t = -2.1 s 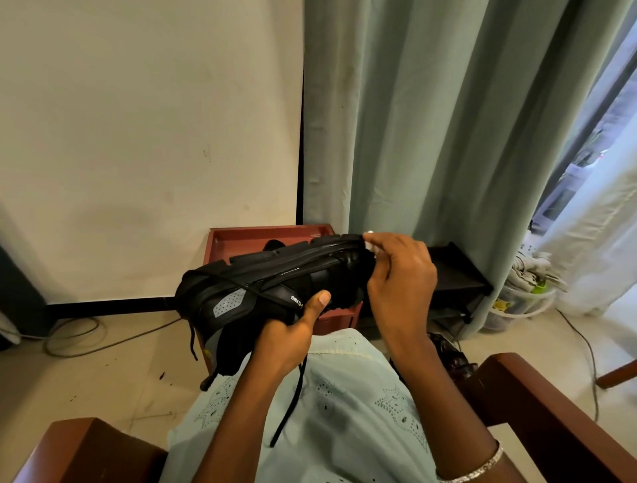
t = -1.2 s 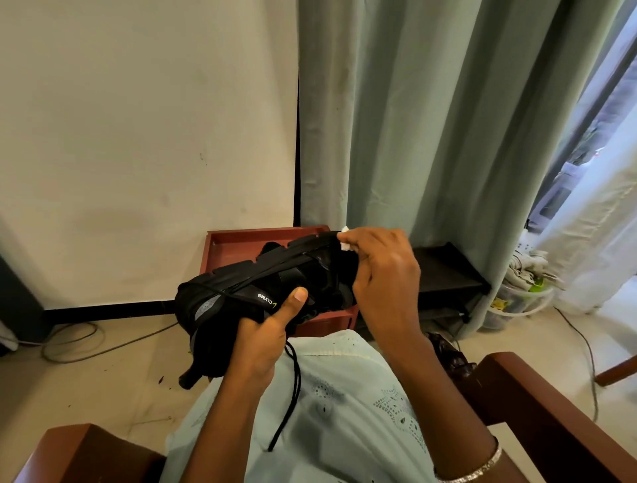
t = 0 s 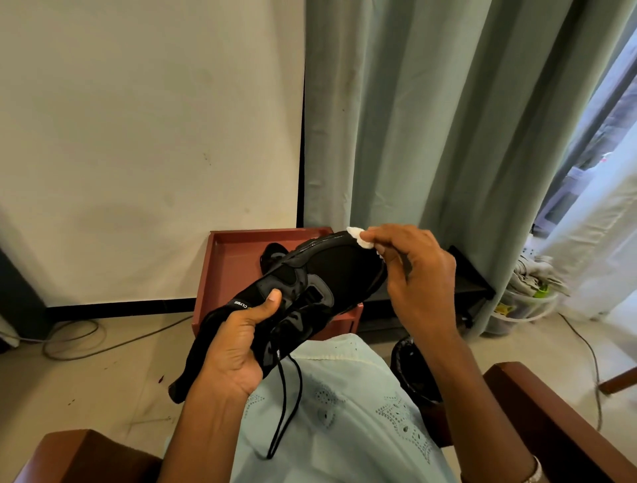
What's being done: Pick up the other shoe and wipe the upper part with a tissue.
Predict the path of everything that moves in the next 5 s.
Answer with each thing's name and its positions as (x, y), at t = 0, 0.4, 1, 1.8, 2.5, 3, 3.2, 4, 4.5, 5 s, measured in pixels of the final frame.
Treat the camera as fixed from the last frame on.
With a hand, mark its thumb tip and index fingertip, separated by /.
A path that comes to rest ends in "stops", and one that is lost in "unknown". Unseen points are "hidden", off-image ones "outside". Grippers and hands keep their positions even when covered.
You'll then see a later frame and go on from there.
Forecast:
black sneaker with grey panels: (291, 294) (302, 296) (311, 299) (306, 293) (287, 294) (274, 295) (282, 297) (270, 297) stops
crumpled white tissue: (362, 239) (376, 231) (377, 243) (366, 245) (370, 240) (384, 258) (378, 255) (290, 287) (285, 290) (287, 284)
left hand: (286, 297)/(290, 285) (292, 299)/(305, 293) (299, 297)/(313, 299) (291, 291)/(305, 288) (292, 290)/(292, 284) (298, 294)/(289, 284) (317, 298)/(310, 289) (262, 267)/(318, 276) (264, 268)/(317, 278) (270, 269)/(316, 277)
right hand: (383, 243)/(371, 232) (394, 236)/(387, 221) (391, 249)/(389, 236) (377, 259)/(377, 244) (378, 236)/(369, 225) (397, 258)/(388, 252) (392, 254)/(378, 247) (306, 292)/(296, 282) (305, 294)/(292, 285) (312, 289)/(300, 279)

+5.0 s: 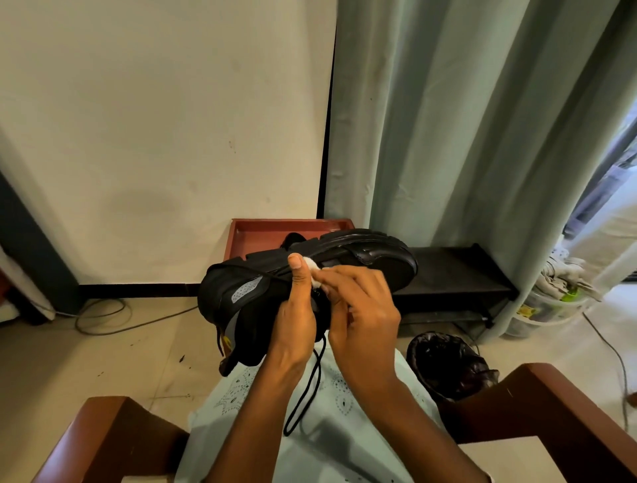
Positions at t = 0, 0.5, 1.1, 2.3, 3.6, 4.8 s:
crumpled white tissue: (314, 271) (325, 268) (326, 261) (326, 270) (332, 288) (326, 310)
left hand: (300, 255)/(344, 265) (312, 256)/(347, 274) (339, 270)/(348, 273) (306, 279)/(348, 259) (285, 269)/(357, 270) (304, 277)/(367, 283)
right hand: (339, 277)/(326, 267) (349, 271)/(335, 263) (352, 262)/(332, 253) (355, 272)/(335, 261) (354, 293)/(339, 278) (336, 300)/(312, 297)

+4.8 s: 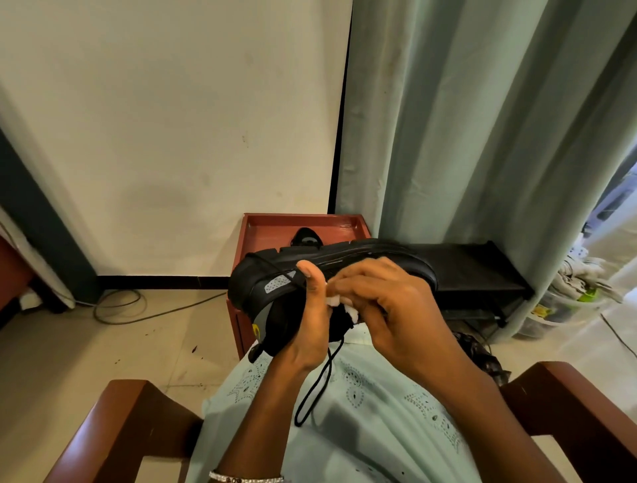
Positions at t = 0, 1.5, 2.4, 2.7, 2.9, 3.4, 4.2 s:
crumpled white tissue: (339, 303) (357, 264) (329, 257) (367, 255) (325, 256) (355, 253) (323, 252)
left hand: (319, 269)/(381, 277) (359, 278)/(370, 255) (358, 293)/(372, 294) (355, 291)/(367, 272) (361, 294)/(367, 295) (370, 297)/(370, 288) (376, 305)/(369, 284)
right hand: (350, 293)/(326, 289) (373, 258)/(355, 258) (343, 257)/(328, 249) (382, 252)/(364, 245) (336, 255)/(322, 247) (366, 247)/(348, 240) (335, 245)/(318, 239)

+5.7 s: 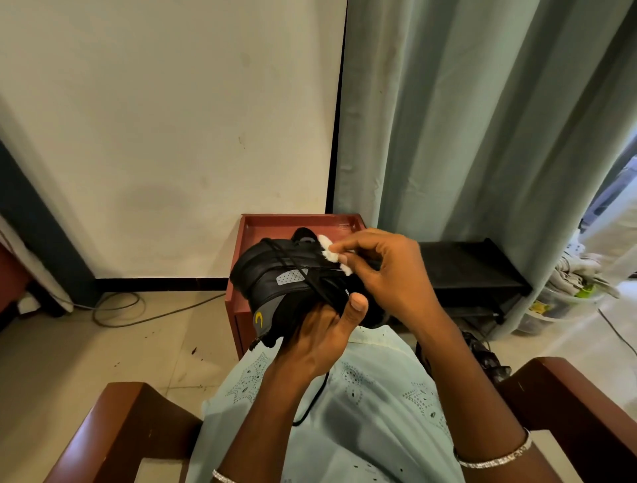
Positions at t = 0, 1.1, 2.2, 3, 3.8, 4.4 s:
black sneaker with grey panels: (303, 282) (303, 281) (323, 279) (352, 254) (343, 242) (342, 259)
crumpled white tissue: (331, 253) (335, 266) (349, 260) (362, 261) (385, 231) (336, 263)
left hand: (362, 291)/(362, 321) (322, 266)/(352, 254) (304, 259)/(369, 254) (338, 245)/(364, 241) (358, 246)/(351, 250) (323, 243)/(363, 252)
right hand: (342, 255)/(333, 246) (353, 271)/(344, 263) (366, 274)/(358, 262) (377, 272)/(368, 262) (395, 230)/(390, 222) (351, 264)/(342, 256)

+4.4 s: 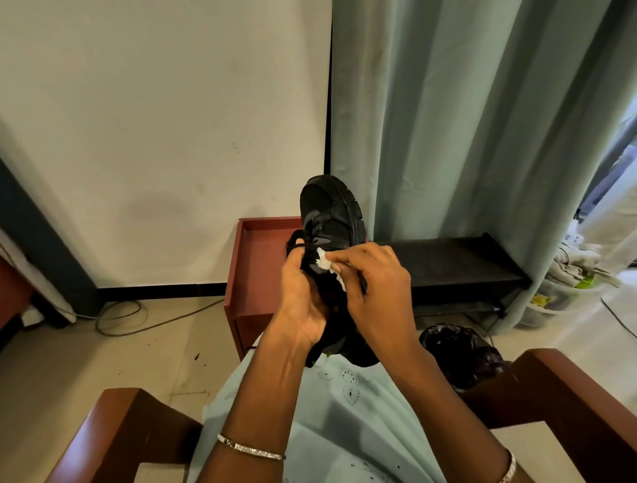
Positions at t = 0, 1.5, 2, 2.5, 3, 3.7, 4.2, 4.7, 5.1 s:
black sneaker with grey panels: (331, 259) (311, 274) (322, 273) (330, 278) (323, 279) (319, 281) (300, 270) (297, 279) (286, 271)
crumpled white tissue: (325, 263) (336, 300) (334, 251) (349, 282) (343, 285) (351, 318) (340, 290) (330, 281) (317, 284)
left hand: (312, 243)/(352, 251) (312, 255)/(325, 265) (329, 254)/(326, 260) (332, 257)/(337, 265) (322, 261)/(335, 267) (321, 258)/(331, 265) (293, 254)/(316, 253) (293, 252)/(344, 268) (275, 251)/(333, 261)
right hand: (340, 263)/(331, 255) (344, 296)/(331, 293) (343, 252)/(337, 243) (352, 281)/(346, 276) (350, 288)/(340, 281) (358, 316)/(345, 310) (351, 289)/(345, 281) (341, 281)/(334, 277) (334, 279)/(321, 277)

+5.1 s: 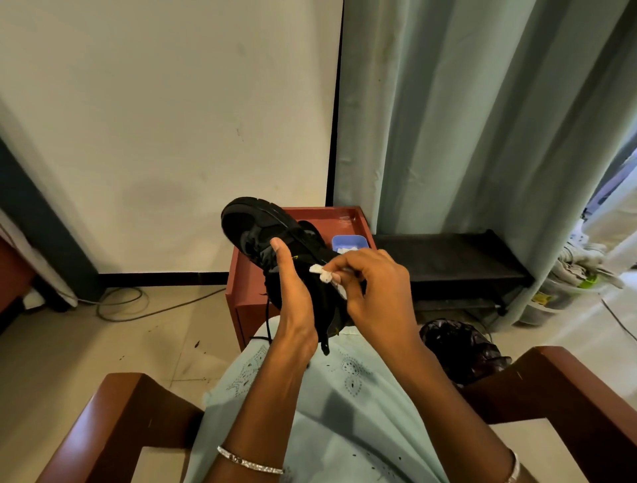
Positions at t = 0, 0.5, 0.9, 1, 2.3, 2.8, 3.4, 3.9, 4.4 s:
black sneaker with grey panels: (294, 261) (287, 253) (286, 258) (288, 260) (294, 261) (303, 264) (288, 267) (281, 270) (273, 267)
crumpled white tissue: (324, 275) (312, 275) (319, 294) (325, 306) (345, 292) (340, 275) (348, 273) (316, 289) (308, 290)
left hand: (282, 240)/(341, 252) (273, 240)/(339, 252) (271, 242)/(329, 234) (268, 239)/(297, 229) (274, 235)/(291, 222) (290, 238)/(315, 240) (293, 231)/(332, 250) (255, 233)/(274, 241) (268, 244)/(323, 296)
right hand: (341, 270)/(328, 268) (326, 286)/(315, 273) (336, 295)/(322, 287) (341, 306)/(325, 296) (364, 295)/(349, 288) (360, 284)/(343, 273) (373, 277)/(357, 265) (333, 289)/(317, 281) (315, 283)/(301, 280)

